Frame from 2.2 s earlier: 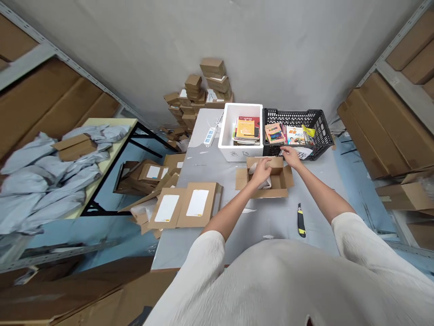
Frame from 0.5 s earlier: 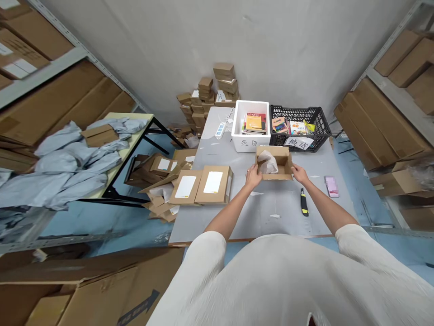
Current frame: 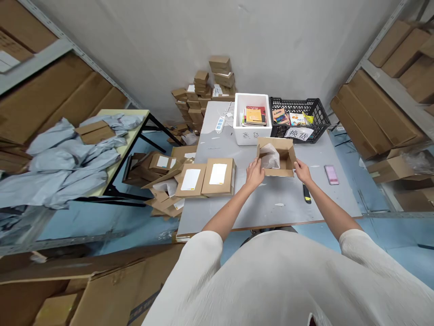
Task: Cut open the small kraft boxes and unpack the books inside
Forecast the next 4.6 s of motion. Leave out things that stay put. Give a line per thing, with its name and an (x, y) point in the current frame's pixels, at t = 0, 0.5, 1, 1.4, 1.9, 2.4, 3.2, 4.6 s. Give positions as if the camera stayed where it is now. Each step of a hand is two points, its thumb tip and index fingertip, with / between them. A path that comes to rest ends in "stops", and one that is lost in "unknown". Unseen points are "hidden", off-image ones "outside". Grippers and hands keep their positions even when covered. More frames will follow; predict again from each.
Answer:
open kraft box with white wrapping: (276, 158) (265, 150) (230, 146) (181, 146) (166, 165) stops
taped kraft box with white label: (219, 177) (219, 177) (219, 177) (219, 177) (219, 177) (220, 181) (229, 178) (268, 177)
left hand: (263, 168)/(262, 158) (258, 172)/(253, 158) (219, 175)/(210, 161) (153, 176)/(140, 161) (144, 178)/(136, 163) (179, 181)/(178, 167) (219, 196)/(222, 181) (264, 195)/(266, 184)

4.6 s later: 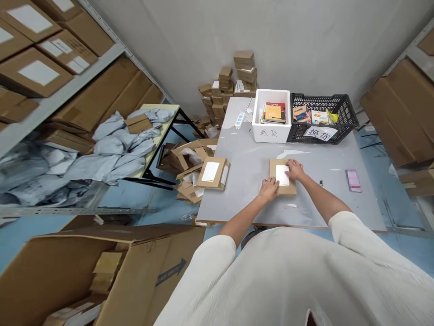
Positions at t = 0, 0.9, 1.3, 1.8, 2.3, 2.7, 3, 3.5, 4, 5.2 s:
taped kraft box with white label: (283, 177) (281, 180) (281, 180) (282, 173) (283, 177) (282, 172) (282, 182) (283, 181) (290, 174) (271, 167)
left hand: (276, 194)/(280, 184) (265, 179)/(264, 167) (271, 175)/(264, 162) (267, 172)/(262, 166) (269, 181)/(265, 163) (269, 177)/(268, 167) (267, 180)/(264, 179) (273, 177)/(265, 163) (276, 180)/(274, 169) (260, 169)/(263, 163)
right hand: (286, 172)/(285, 167) (290, 184)/(297, 180) unknown

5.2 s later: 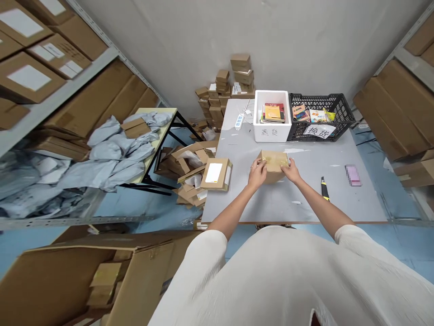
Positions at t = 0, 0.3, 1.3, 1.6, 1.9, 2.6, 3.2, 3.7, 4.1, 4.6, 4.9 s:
taped kraft box with white label: (273, 166) (280, 166) (275, 166) (271, 168) (281, 170) (288, 170) stops
black and yellow utility knife: (324, 189) (324, 189) (324, 189) (324, 189) (324, 189) (325, 184) (324, 186) (320, 159) (286, 166) stops
left hand: (264, 167)/(267, 162) (270, 168)/(273, 162) (267, 164)/(268, 158) (254, 171)/(254, 163) (264, 175)/(265, 168) (271, 174)/(271, 167) (275, 176)/(277, 174) (276, 176)/(279, 174) (275, 181)/(280, 173) stops
right hand: (281, 166)/(288, 157) (289, 165)/(296, 155) (290, 172)/(288, 168) (285, 173)/(285, 170) (295, 176)/(294, 172) (319, 188)/(319, 186) (319, 194)/(323, 189) (319, 163)/(316, 164) (290, 168)/(288, 166) stops

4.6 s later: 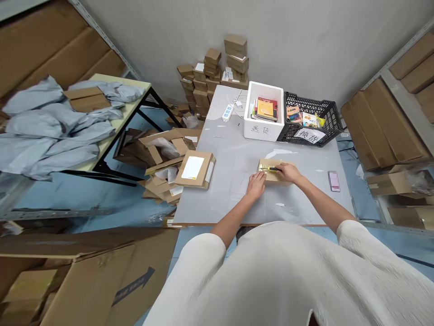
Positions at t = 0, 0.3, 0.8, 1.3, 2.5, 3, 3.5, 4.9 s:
black and yellow utility knife: (274, 169) (273, 169) (273, 169) (280, 169) (306, 173) (313, 177) (309, 174) (309, 184)
left hand: (261, 184)/(268, 175) (262, 184)/(268, 175) (261, 185)/(268, 174) (264, 183)/(269, 173) (267, 179)/(268, 171) (283, 182)/(284, 175) stops
right hand: (277, 171)/(275, 169) (276, 170)/(275, 169) (276, 169)/(275, 170) (284, 169)/(282, 170) (308, 174)/(305, 174) (314, 180)/(312, 180) (309, 177)/(306, 176) (304, 184)/(305, 187)

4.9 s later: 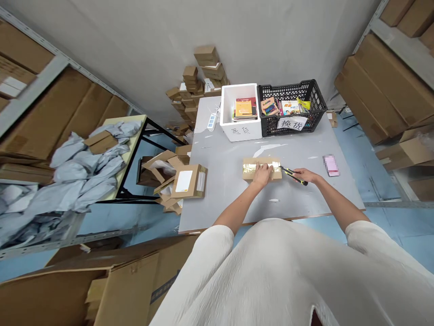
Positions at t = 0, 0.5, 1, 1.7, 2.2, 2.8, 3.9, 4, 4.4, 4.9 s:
black and yellow utility knife: (294, 176) (294, 177) (295, 179) (292, 171) (292, 171) (292, 171) (268, 160) (271, 159) (274, 166) (273, 153)
left hand: (270, 178)/(273, 169) (271, 179)/(273, 169) (270, 178)/(272, 169) (268, 167)/(272, 160) (270, 165)/(273, 159) (270, 166)/(272, 159) (260, 178)/(261, 168) (256, 175)/(256, 167) (257, 169)/(256, 165) (268, 182)/(269, 163)
right hand: (289, 176)/(293, 179) (291, 177)/(295, 180) (290, 179)/(295, 182) (295, 172)/(291, 171) (293, 175)/(289, 169) (294, 174)/(291, 168) (271, 164)/(271, 161) (273, 164)/(273, 162) (274, 170)/(274, 169) (273, 157)/(274, 156)

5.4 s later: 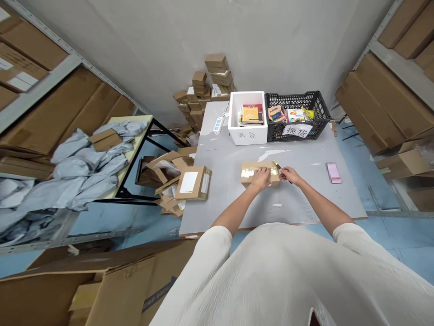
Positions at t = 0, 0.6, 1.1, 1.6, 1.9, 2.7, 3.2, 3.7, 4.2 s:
black and yellow utility knife: (281, 171) (288, 169) (284, 170) (292, 179) (294, 175) (287, 175) (288, 175) (294, 172) (282, 177)
left hand: (270, 182)/(271, 171) (269, 185)/(271, 174) (269, 185)/(272, 174) (269, 184)/(271, 174) (269, 174)/(270, 165) (269, 172)/(273, 164) (270, 173)/(273, 163) (269, 175)/(269, 165) (255, 186)/(247, 171)
right hand: (278, 169)/(281, 172) (291, 171)/(289, 171) (288, 169)/(286, 169) (288, 180)/(292, 182) (291, 174)/(293, 175) (290, 178)/(286, 173) (290, 178)/(286, 172) (295, 177)/(295, 173) (279, 177)/(280, 175)

